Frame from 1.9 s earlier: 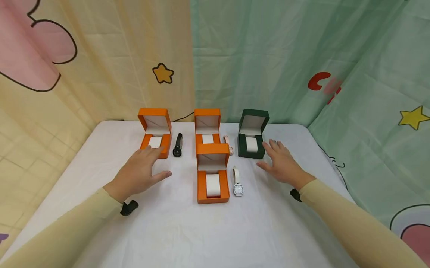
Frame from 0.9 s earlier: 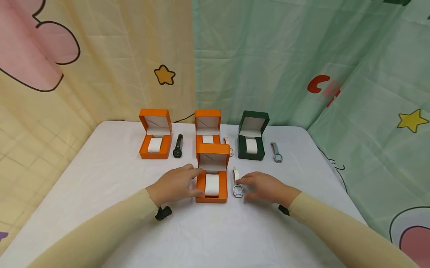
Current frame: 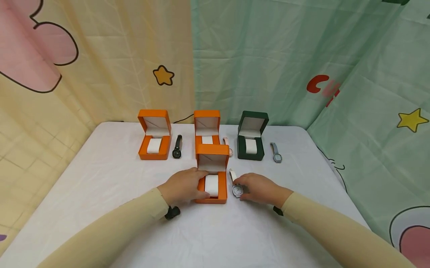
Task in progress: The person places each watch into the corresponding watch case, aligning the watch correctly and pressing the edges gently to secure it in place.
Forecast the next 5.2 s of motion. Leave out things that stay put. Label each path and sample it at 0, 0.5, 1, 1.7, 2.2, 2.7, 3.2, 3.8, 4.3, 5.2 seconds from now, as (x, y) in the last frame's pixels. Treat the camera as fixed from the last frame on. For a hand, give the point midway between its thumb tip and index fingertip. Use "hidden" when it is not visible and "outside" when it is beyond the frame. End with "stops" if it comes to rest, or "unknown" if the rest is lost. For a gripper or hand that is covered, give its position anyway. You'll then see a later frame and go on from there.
white wristwatch: (237, 190) (236, 189) (236, 188) (238, 188) (240, 184) (243, 177) (242, 167) (234, 157) (230, 154) (228, 151)
white watch cushion: (212, 185) (212, 185) (212, 185) (211, 183) (210, 181) (209, 175) (209, 164) (214, 149) (217, 147) (216, 145)
left hand: (207, 187) (207, 187) (208, 186) (208, 184) (207, 182) (205, 178) (204, 165) (209, 149) (213, 147) (211, 145)
right hand: (236, 194) (234, 194) (234, 193) (235, 192) (238, 187) (240, 181) (239, 170) (230, 161) (227, 157) (225, 154)

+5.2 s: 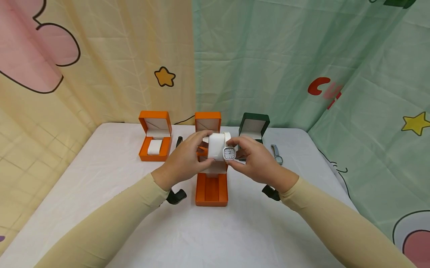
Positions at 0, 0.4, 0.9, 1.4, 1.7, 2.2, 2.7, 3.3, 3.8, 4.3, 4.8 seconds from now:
right hand: (226, 156) (226, 155) (225, 154) (226, 153) (224, 154) (224, 153) (227, 147) (226, 148) (225, 149) stops

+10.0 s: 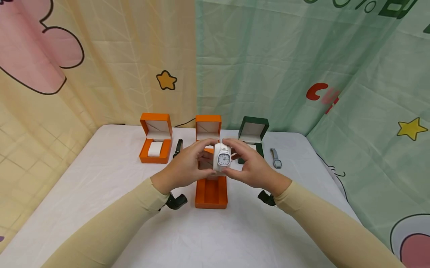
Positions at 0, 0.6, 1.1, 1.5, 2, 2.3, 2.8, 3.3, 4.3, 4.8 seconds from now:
white wristwatch: (224, 159) (223, 159) (223, 160) (222, 160) (221, 163) (219, 167) (218, 172) (216, 179) (214, 186) (212, 186)
white watch cushion: (221, 157) (221, 158) (221, 158) (220, 159) (219, 161) (218, 165) (217, 172) (215, 179) (213, 187) (212, 187)
left hand: (217, 158) (217, 158) (216, 159) (216, 160) (213, 162) (212, 166) (211, 173) (209, 179) (208, 189) (207, 188)
right hand: (220, 156) (221, 158) (219, 159) (221, 159) (223, 161) (221, 167) (219, 174) (218, 180) (214, 189) (214, 189)

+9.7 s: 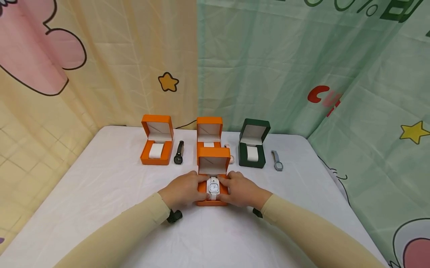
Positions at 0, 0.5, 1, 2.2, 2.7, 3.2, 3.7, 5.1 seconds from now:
left hand: (209, 189) (206, 188) (194, 157) (203, 152) (203, 154) (203, 155) (203, 159) (203, 168)
right hand: (215, 189) (216, 189) (231, 164) (222, 150) (222, 151) (222, 153) (221, 157) (222, 169)

